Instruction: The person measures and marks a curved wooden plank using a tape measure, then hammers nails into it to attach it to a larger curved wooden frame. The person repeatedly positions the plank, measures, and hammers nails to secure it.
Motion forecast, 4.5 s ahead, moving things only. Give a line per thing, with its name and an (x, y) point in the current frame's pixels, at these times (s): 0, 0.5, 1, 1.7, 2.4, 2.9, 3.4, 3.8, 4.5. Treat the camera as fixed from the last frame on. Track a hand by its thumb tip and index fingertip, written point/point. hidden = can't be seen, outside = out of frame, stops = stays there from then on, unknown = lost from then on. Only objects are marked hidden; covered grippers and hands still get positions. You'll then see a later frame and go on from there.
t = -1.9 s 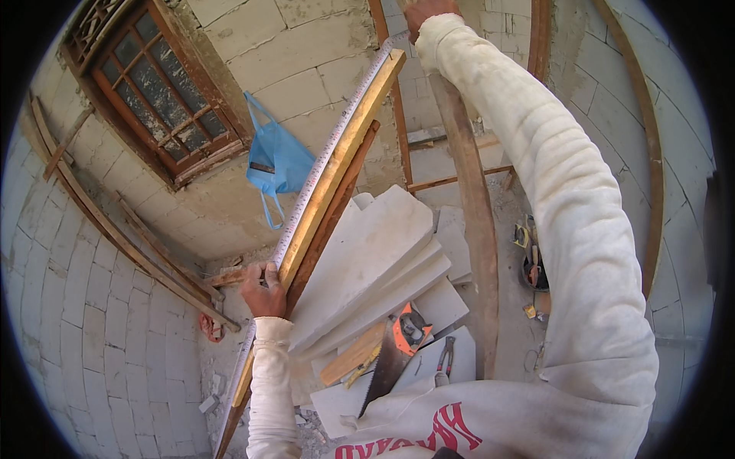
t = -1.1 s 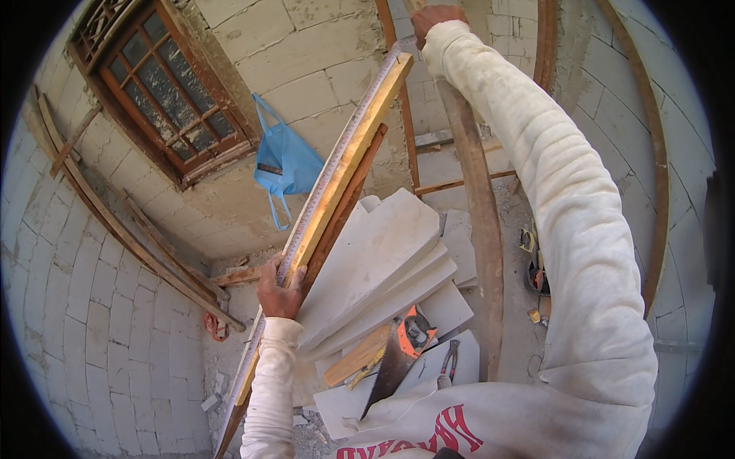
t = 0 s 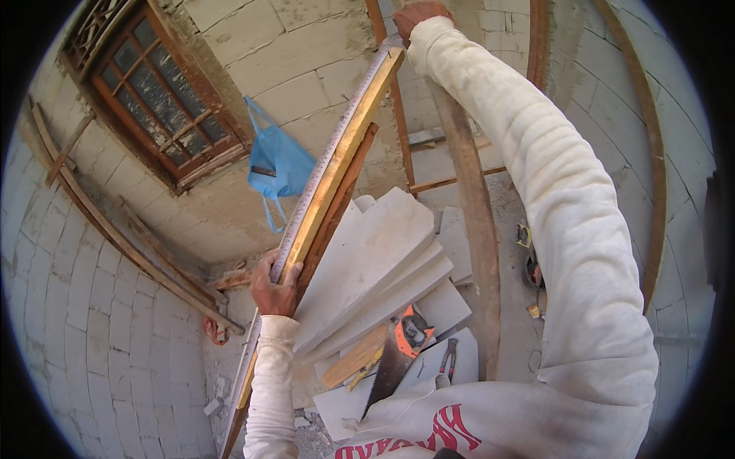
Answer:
orange and black tape measure: (401, 32) (398, 32) (398, 33) (439, 18) (350, 158) (313, 275) (475, 322) (409, 332) (295, 423)
left hand: (296, 266)/(280, 256) (296, 266)/(280, 256) (297, 266)/(279, 256) (245, 284)/(249, 289) (133, 314)/(139, 304) (161, 372)/(159, 359) (322, 405)/(320, 398) (351, 420)/(354, 414) (316, 447)/(322, 449)
right hand: (406, 26)/(409, 27) (404, 27)/(410, 29) (405, 27)/(409, 29) (452, 10)/(462, 5) unknown

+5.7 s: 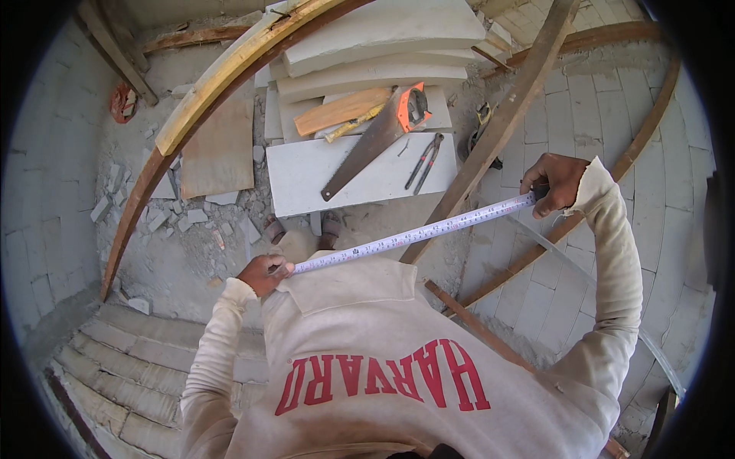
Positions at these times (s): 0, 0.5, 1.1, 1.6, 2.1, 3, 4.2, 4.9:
orange and black tape measure: (540, 192) (506, 203) (442, 223) (398, 175) stops
hammer with yellowish handle: (354, 123) (354, 123) (354, 123) (354, 123) (365, 119) (413, 90) (281, 2) outside
left hand: (291, 268)/(286, 273) (364, 235)/(345, 241) (292, 201)/(283, 194) (279, 215)/(275, 210) (266, 65)/(237, 38) (272, 65)/(256, 43) (273, 65)/(261, 42) (268, 66)/(265, 41)
right hand: (541, 217)/(530, 194) (504, 221)/(492, 205) (438, 238)/(429, 219) (385, 189)/(382, 171) (333, 134)/(339, 149) (397, 119)/(394, 122) (324, 29)/(340, 32) (326, 1)/outside

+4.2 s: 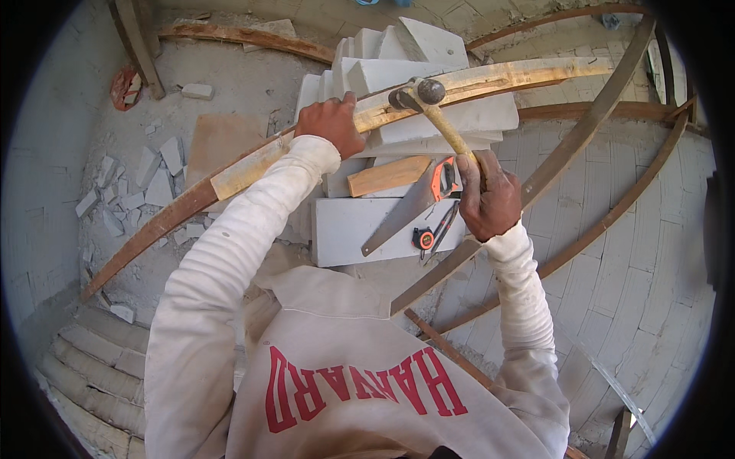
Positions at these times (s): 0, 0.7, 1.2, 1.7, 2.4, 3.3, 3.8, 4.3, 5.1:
hammer with yellowish handle: (446, 129) (447, 111) (590, 98) (575, 206) hidden (648, 50) (616, 188) (436, 138) (457, 132)
left hand: (357, 132)/(346, 99) (352, 132)/(350, 99) (353, 133)/(349, 101) (359, 136)/(356, 103) (351, 135)/(346, 102) (355, 132)/(351, 100) (356, 135)/(353, 105) (365, 134)/(363, 101) (364, 138)/(363, 107)
right hand: (462, 164)/(469, 169) (473, 139)/(484, 142) (509, 138)/(508, 150) (538, 183)/(521, 168) (646, 153)/(598, 135) (556, 105)/(551, 116) (509, 129)/(518, 138) (463, 153)/(487, 154) (473, 147)/(490, 149)

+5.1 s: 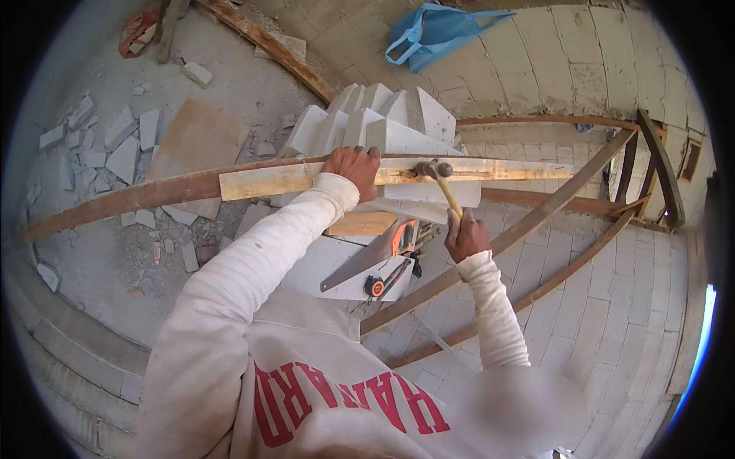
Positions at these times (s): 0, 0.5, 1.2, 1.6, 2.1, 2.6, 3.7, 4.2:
hammer with yellowish handle: (449, 195) (438, 196) (337, 305) (373, 320) (371, 334) (379, 291) (363, 169) (319, 197)
metal nail: hidden hidden (383, 254) (383, 254) (386, 252) (325, 184) (244, 116) (244, 116)
left hand: (360, 179)/(365, 151) (357, 171)/(360, 144) (367, 170)/(378, 141) (372, 257)/(369, 253) (376, 255)/(373, 252) (314, 196)/(311, 193) (236, 135)/(231, 131) (239, 143)/(234, 135)
right hand: (456, 208)/(467, 212) (437, 215)/(444, 223) (339, 319)/(338, 328) (371, 327)/(364, 337) (370, 340)/(360, 349) (376, 304)/(369, 312) (358, 204)/(357, 214) (333, 220)/(345, 231)

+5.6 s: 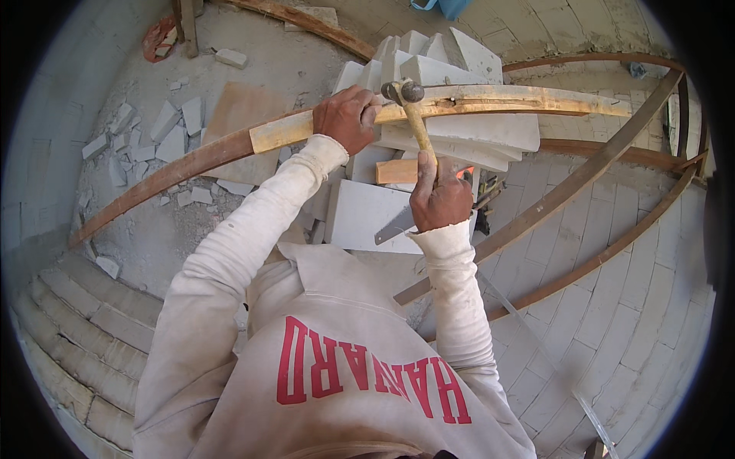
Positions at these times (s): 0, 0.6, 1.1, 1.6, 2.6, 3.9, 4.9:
hammer with yellowish handle: (419, 129) (427, 129) (416, 132) (428, 144) (428, 134) stops
left hand: (373, 108)/(372, 106) (375, 114)/(370, 111) (375, 114)/(370, 112) (377, 117)/(373, 111) (376, 114)/(372, 110) (383, 120)/(376, 115) (382, 118)/(376, 114)

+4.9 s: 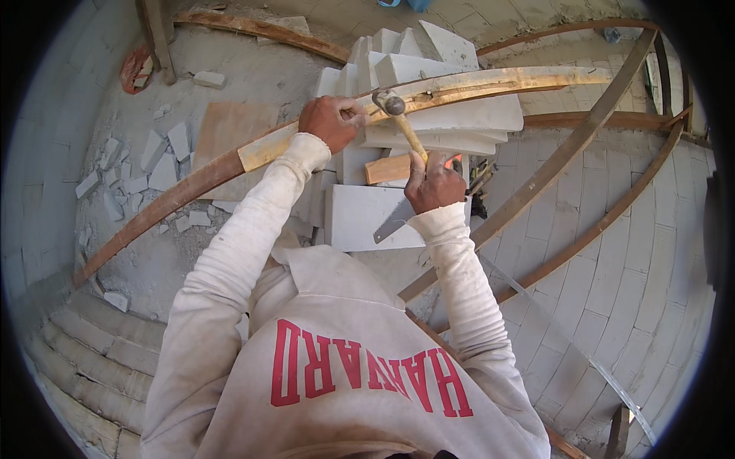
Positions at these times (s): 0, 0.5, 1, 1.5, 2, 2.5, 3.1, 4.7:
hammer with yellowish handle: (409, 133) (411, 173) (457, 240) (483, 268) (581, 152) (608, 100) (584, 92) (610, 110)
metal nail: (371, 111) (384, 108) (545, 110) (572, 80) (574, 86) stops
left hand: (366, 121)/(360, 118) (357, 120)/(351, 116) (500, 91)/(495, 81) (547, 62)/(539, 56) (544, 67)/(540, 60) (542, 73)/(545, 69) (542, 76)/(545, 71) (512, 99)/(500, 72)
right hand: (418, 159)/(430, 173) (409, 195)/(406, 209) (453, 253)/(440, 262) (479, 277)/(464, 284) (576, 175)/(566, 175) (597, 117)/(587, 120) (587, 114)/(582, 120) (609, 121)/(596, 126)

